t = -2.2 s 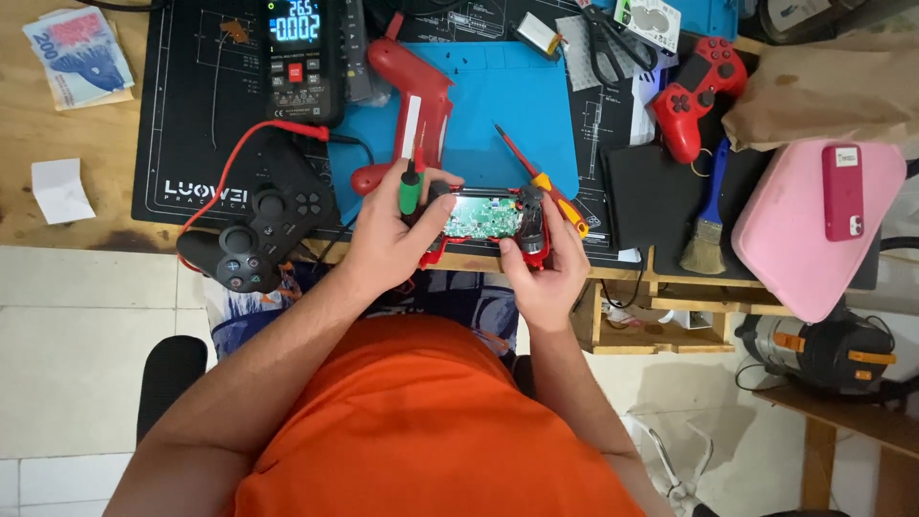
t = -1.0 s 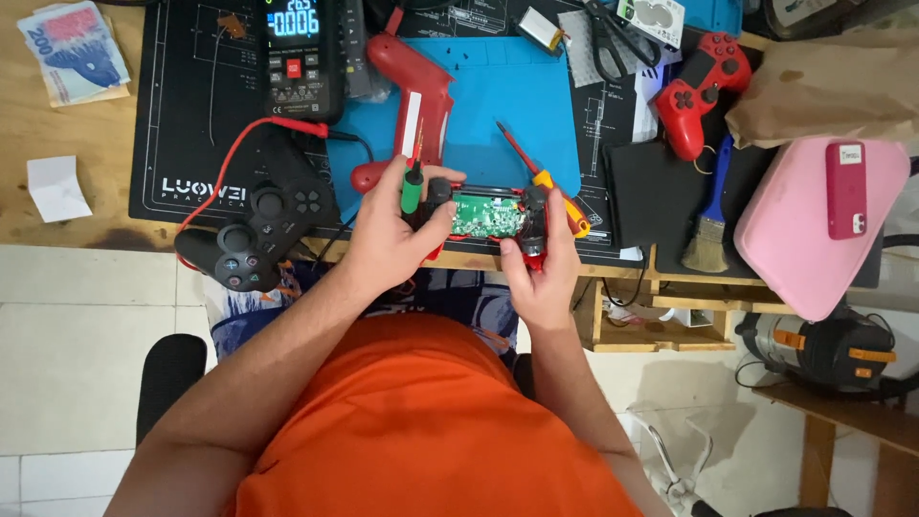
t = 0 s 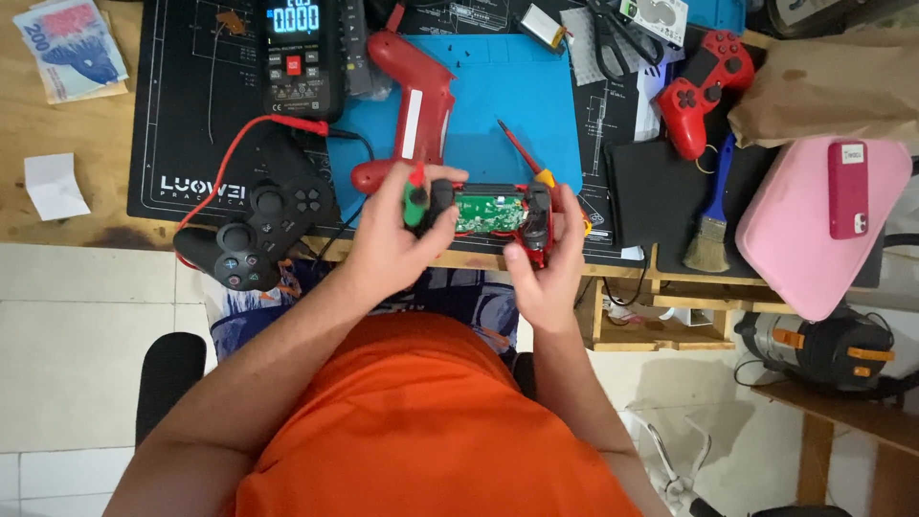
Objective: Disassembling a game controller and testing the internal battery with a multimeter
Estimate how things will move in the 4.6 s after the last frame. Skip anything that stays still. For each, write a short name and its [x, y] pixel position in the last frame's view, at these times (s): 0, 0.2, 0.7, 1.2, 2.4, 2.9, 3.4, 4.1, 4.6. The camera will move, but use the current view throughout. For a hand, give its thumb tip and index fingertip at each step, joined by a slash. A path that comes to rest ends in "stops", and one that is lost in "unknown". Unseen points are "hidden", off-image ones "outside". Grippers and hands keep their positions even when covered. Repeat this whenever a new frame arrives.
opened red controller with green circuit board: [490, 214] [504, 214] [510, 214] [508, 216] [493, 211] [497, 208] [498, 209] [490, 207] [486, 206]
green and red multimeter probes: [415, 201] [437, 251] [443, 264] [443, 264] [437, 227] [438, 220] [440, 221] [418, 189] [404, 176]
left hand: [455, 207]/[432, 198] [474, 230]/[453, 230] [474, 243]/[457, 247] [473, 245]/[455, 247] [470, 228]/[461, 204] [472, 225]/[467, 191] [473, 226]/[471, 191] [461, 203]/[437, 191] [450, 195]/[421, 194]
right hand: [512, 242]/[569, 185] [565, 230]/[553, 183] [579, 233]/[558, 186] [572, 226]/[570, 181] [544, 192]/[540, 184] [553, 198]/[554, 181] [552, 201]/[558, 177] [566, 205]/[546, 181] [501, 227]/[541, 168]

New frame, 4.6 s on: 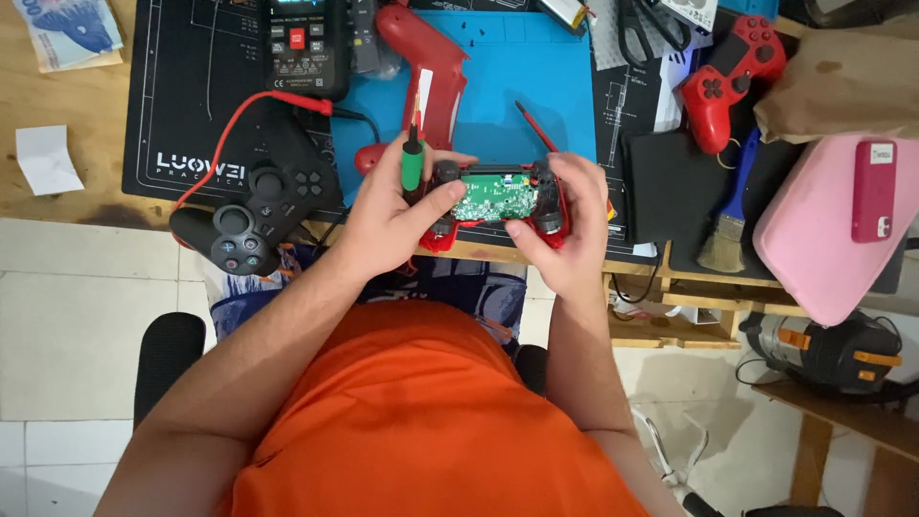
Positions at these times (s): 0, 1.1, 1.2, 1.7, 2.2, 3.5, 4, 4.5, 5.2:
opened red controller with green circuit board: [497, 197] [496, 197] [496, 197] [495, 196] [496, 197] [501, 182] stops
green and red multimeter probes: [412, 162] [415, 167] [413, 168] [410, 166] [411, 166] [420, 241] [423, 247] [427, 238] [428, 224]
left hand: [459, 184]/[429, 182] [464, 184]/[430, 185] [465, 184]/[430, 185] [452, 175]/[428, 192] [452, 187]/[426, 186] [461, 214]/[434, 232] [464, 218]/[438, 236] [471, 220]/[443, 228] [470, 217]/[453, 211]
right hand: [511, 219]/[556, 159] [505, 215]/[554, 179] [507, 212]/[556, 174] [508, 212]/[560, 169] [509, 214]/[560, 173] [469, 226]/[478, 216] [466, 225]/[477, 214] [479, 231]/[483, 213] [490, 225]/[489, 205]

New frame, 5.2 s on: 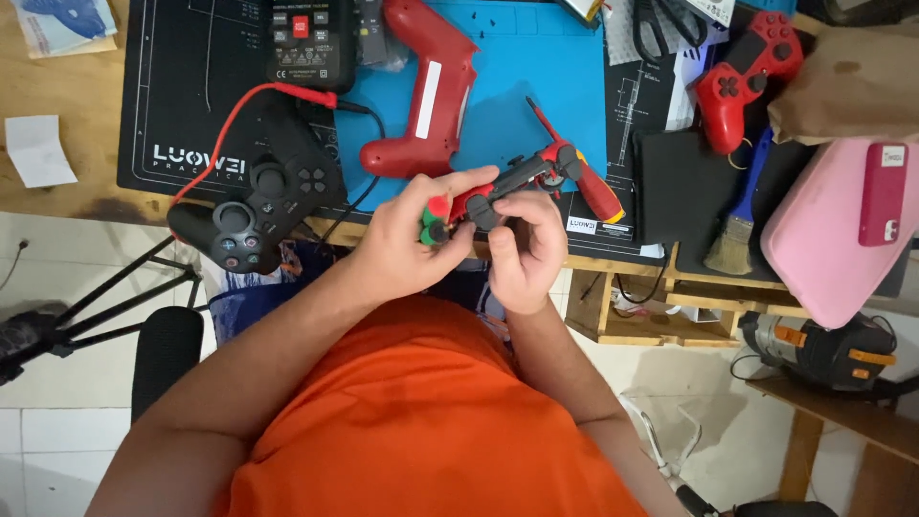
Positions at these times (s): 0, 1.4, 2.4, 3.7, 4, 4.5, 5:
opened red controller with green circuit board: [515, 178] [500, 227] [495, 243] stops
green and red multimeter probes: [434, 224] [419, 156] [414, 157] stops
left hand: [476, 218]/[460, 212] [459, 203]/[440, 174] [451, 182]/[440, 184] [453, 185]/[438, 184] [454, 186]/[435, 185] stops
right hand: [498, 226]/[496, 205] [508, 304]/[513, 190] [484, 334]/[538, 254] [482, 355]/[557, 235] stops

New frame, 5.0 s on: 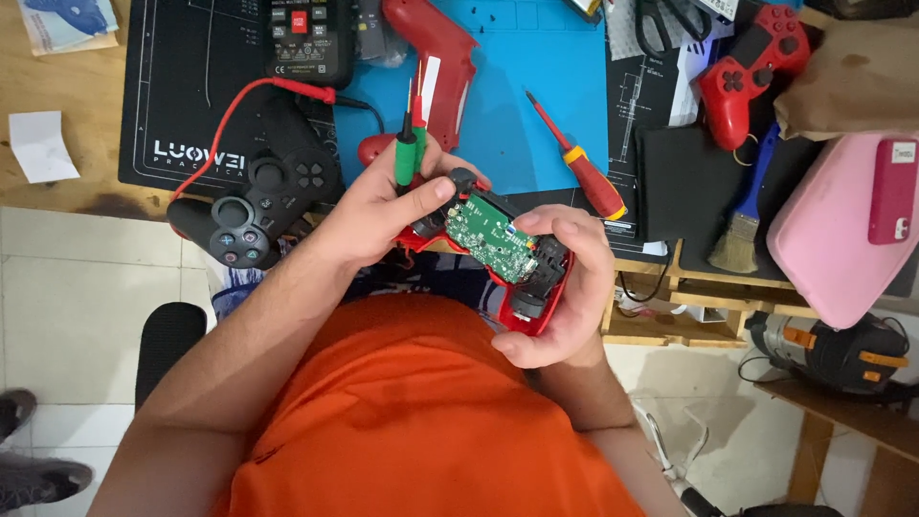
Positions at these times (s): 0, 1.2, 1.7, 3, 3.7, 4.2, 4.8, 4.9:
opened red controller with green circuit board: [490, 240] [493, 237] [486, 241] [496, 211] [515, 197] [516, 195] [507, 192] [507, 192]
green and red multimeter probes: [408, 154] [410, 154] [407, 152] [405, 148] [426, 186] [423, 194] [428, 177] [427, 178]
left hand: [456, 187]/[436, 180] [458, 185]/[438, 180] [445, 173]/[439, 184] [455, 176]/[434, 165] [462, 191]/[453, 179] [466, 193]/[448, 193] [469, 188]/[471, 150] [468, 186]/[470, 152]
right hand: [483, 345]/[555, 229] [488, 339]/[560, 221] [478, 343]/[545, 235] [528, 285]/[571, 171] [536, 205]/[554, 192] [524, 202]/[559, 180] [529, 190]/[531, 187] [530, 191]/[529, 186]

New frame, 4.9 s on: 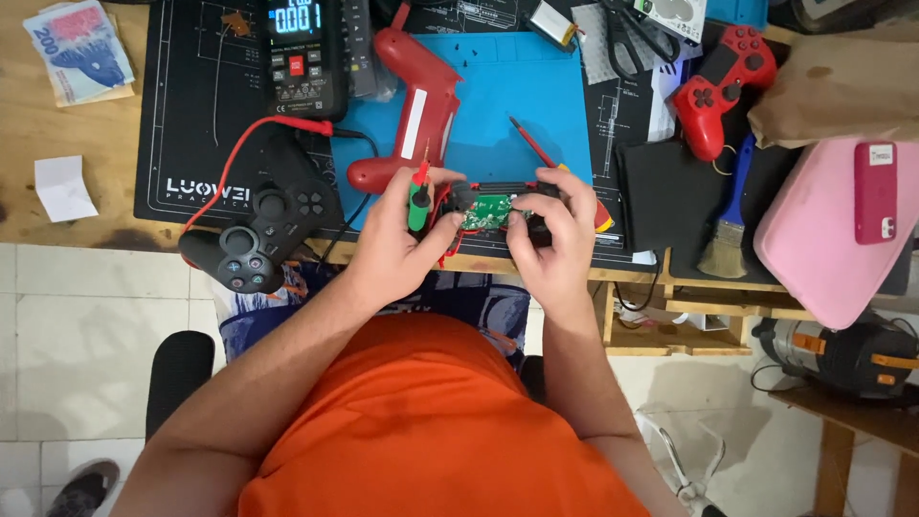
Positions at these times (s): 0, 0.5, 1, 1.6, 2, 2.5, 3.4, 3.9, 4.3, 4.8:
green and red multimeter probes: [418, 201] [419, 200] [414, 197] [381, 182] stops
left hand: [457, 206]/[456, 175] [456, 206]/[456, 169] [447, 202]/[450, 167] [432, 189]/[405, 193] stops
right hand: [517, 209]/[516, 204] [516, 209]/[512, 205] [525, 220]/[528, 183] [497, 245]/[559, 176] [510, 226]/[562, 172] [509, 230]/[582, 166] [509, 232]/[590, 164] [508, 230]/[585, 164] stops

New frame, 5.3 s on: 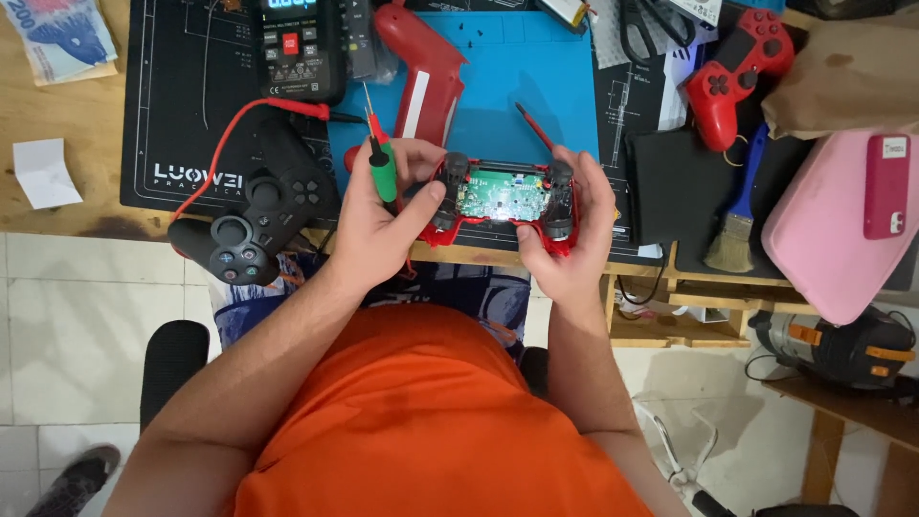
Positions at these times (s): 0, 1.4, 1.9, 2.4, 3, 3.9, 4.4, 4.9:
opened red controller with green circuit board: [503, 195] [498, 174] [500, 187] [497, 189] [499, 187] [502, 181] [497, 221] [497, 222]
green and red multimeter probes: [382, 168] [398, 185] [413, 191] [414, 182] [417, 180] [426, 188] [423, 205] [423, 208]
left hand: [439, 182]/[407, 180] [438, 184]/[428, 167] [440, 193]/[439, 157] [440, 194]/[441, 158] [443, 189]/[439, 145] [453, 196]/[448, 166] [456, 210]/[440, 203] [459, 212]/[440, 210]
right hand: [516, 219]/[585, 155] [521, 204]/[577, 140] [520, 213]/[582, 151] [522, 207]/[568, 149] [525, 203]/[568, 144] [555, 194]/[589, 174] [527, 234]/[546, 244] [550, 287]/[575, 304]

